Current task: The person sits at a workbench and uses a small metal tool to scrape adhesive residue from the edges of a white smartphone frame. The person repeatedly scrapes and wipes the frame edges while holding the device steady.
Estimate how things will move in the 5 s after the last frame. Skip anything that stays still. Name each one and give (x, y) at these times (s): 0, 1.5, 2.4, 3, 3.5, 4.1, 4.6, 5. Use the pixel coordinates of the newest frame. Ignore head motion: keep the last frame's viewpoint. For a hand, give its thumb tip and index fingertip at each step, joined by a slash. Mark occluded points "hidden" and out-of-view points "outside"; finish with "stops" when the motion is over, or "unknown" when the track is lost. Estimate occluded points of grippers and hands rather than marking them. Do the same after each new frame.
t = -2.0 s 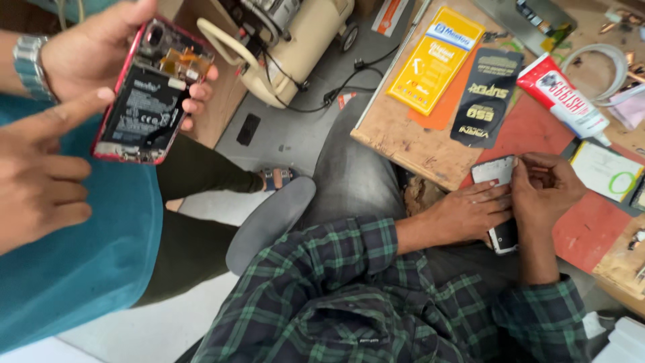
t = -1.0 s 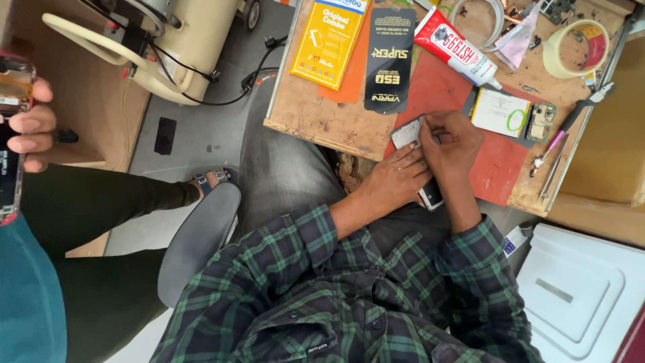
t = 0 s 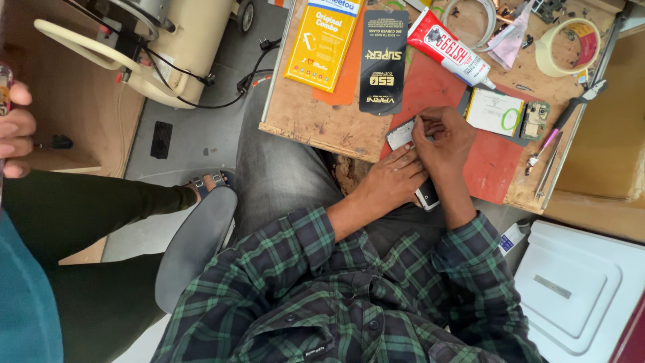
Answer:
small metal scraping tool: (424, 122) (413, 131) hidden hidden hidden hidden hidden hidden
left hand: (417, 198)/(427, 170) (415, 199)/(421, 175) stops
right hand: (418, 119)/(425, 116) (406, 127)/(414, 127) (400, 131)/(406, 130) (398, 133)/(403, 131) (393, 136)/(400, 135) (398, 130)/(404, 128) (392, 133)/(399, 130) (396, 144)/(397, 140)

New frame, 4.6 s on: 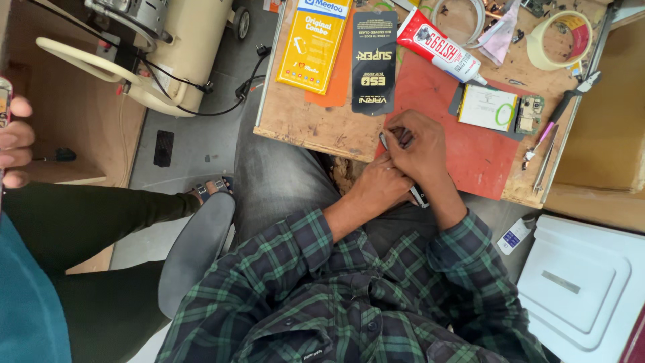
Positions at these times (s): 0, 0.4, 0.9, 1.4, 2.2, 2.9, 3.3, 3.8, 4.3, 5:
small metal scraping tool: hidden hidden hidden hidden hidden (434, 123) (428, 116) (428, 117) (426, 120) (422, 119)
left hand: (415, 197)/(412, 176) (416, 198)/(416, 176) (417, 198)/(420, 174) (419, 196)/(422, 172) (411, 199)/(426, 166) (417, 200)/(433, 161) (415, 203)/(431, 163) (416, 201)/(430, 162) (416, 201)/(427, 163) (417, 198)/(425, 165)
right hand: (388, 133)/(395, 130) (393, 144)/(393, 139) (396, 130)/(402, 129) (396, 129)/(402, 128) (417, 115)/(424, 113) (426, 122)/(428, 119) (428, 116)/(423, 109) (423, 113)/(427, 111) (420, 114)/(425, 114) (415, 116)/(421, 114)

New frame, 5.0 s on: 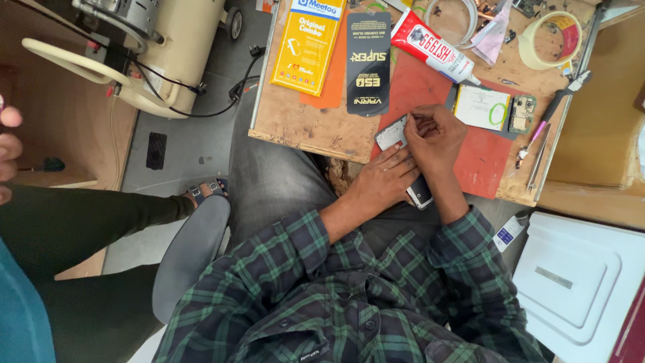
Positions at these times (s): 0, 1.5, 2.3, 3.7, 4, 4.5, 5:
small metal scraping tool: (416, 119) (407, 126) (405, 126) (416, 121) (409, 124) (411, 123) (420, 118)
right hand: (410, 116)/(416, 114) (401, 122)/(406, 119) (399, 123)/(404, 120) (409, 119)/(413, 115) (405, 121)/(409, 117) (405, 121)/(410, 118) (414, 115)/(418, 114)

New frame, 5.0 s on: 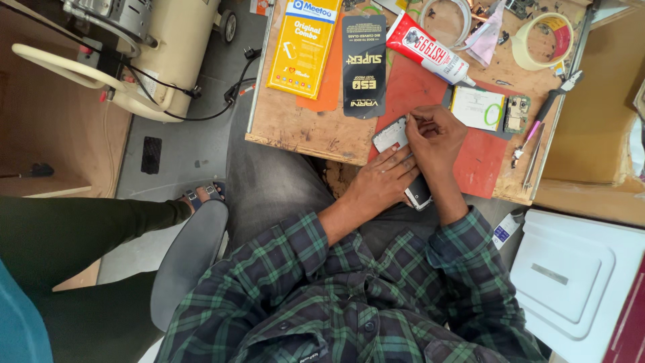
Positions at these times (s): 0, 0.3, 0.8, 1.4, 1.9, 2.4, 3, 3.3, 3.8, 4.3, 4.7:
white smartphone frame: (406, 163) (406, 163) (406, 163) (403, 163) (439, 210) (406, 152) (418, 156) stops
small metal scraping tool: (416, 119) (415, 120) (413, 120) (406, 122) (467, 134) (544, 150) (428, 166) (393, 186) (418, 154) (414, 149) (389, 143)
left hand: (410, 200)/(420, 164) (412, 198)/(419, 163) (408, 199)/(416, 165) (406, 200)/(412, 168) (431, 245)/(464, 224) (421, 170)/(430, 149) (420, 187)/(418, 162) (385, 182)/(386, 176) (374, 179)/(355, 127) (274, 132)/(170, 93) (389, 193)/(375, 132)
right hand: (410, 116)/(414, 115) (409, 117)/(413, 116) (406, 118)/(410, 116) (399, 119)/(405, 117) (549, 125)/(581, 112) (532, 151)/(540, 143) (428, 163)/(428, 156) (387, 187)/(388, 178) (418, 153)/(417, 149) (413, 152)/(413, 144) (386, 143)/(389, 136)

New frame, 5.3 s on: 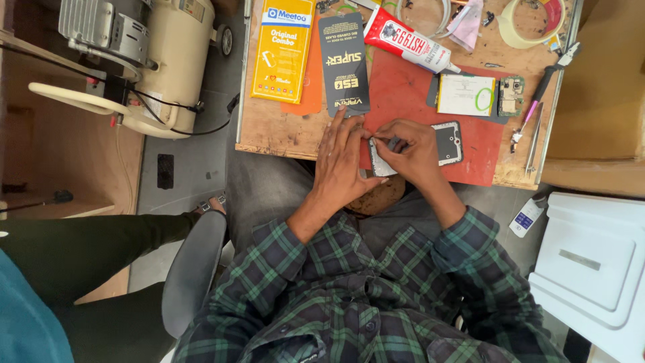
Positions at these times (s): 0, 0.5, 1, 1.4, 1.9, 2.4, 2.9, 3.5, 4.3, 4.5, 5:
small metal scraping tool: (380, 140) (382, 140) (383, 140) (383, 139) (383, 138) (383, 138) (383, 138) (406, 121) (405, 122) (403, 121) (397, 128)
left hand: (382, 179)/(368, 134) (384, 179)/(368, 134) (385, 178)/(370, 133) (385, 177)/(370, 132) (385, 175)/(370, 130) (383, 178)/(371, 132) (384, 179)/(369, 128) (372, 144)/(366, 135) (374, 144)/(376, 140) (373, 135)/(374, 131) (376, 137)/(367, 129)
right hand: (378, 140)/(381, 135) (379, 141)/(383, 136) (378, 142)/(382, 138) (376, 141)/(383, 138) (380, 137)/(386, 135) (378, 140)/(383, 136) (378, 138)/(384, 136) (397, 125)/(405, 123) (389, 125)/(397, 119) stops

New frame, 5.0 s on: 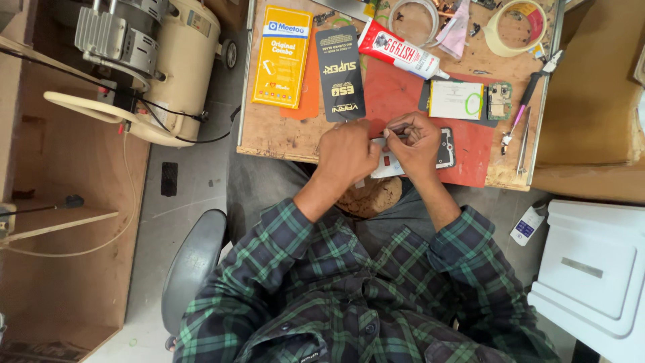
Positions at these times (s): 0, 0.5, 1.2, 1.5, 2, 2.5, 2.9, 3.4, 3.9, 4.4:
small metal scraping tool: (393, 134) (383, 137) (378, 145) (375, 152) (376, 157) (387, 144) (384, 147) (381, 150) (380, 150) (389, 145)
left hand: (373, 142)/(364, 134) (375, 191)/(357, 135) (377, 184)/(367, 135) (374, 183)/(366, 138) (372, 183)/(367, 137) (384, 189)/(367, 140) (385, 186)/(369, 140) (381, 180)/(370, 140) stops
right hand: (386, 130)/(394, 127) (376, 138)/(377, 132) (372, 144)/(375, 141) (370, 151)/(374, 148) (368, 157)/(373, 153) (383, 144)/(384, 138) (380, 144)/(384, 139) (378, 146)/(384, 145) (376, 147)/(381, 147) (381, 143)/(386, 141)

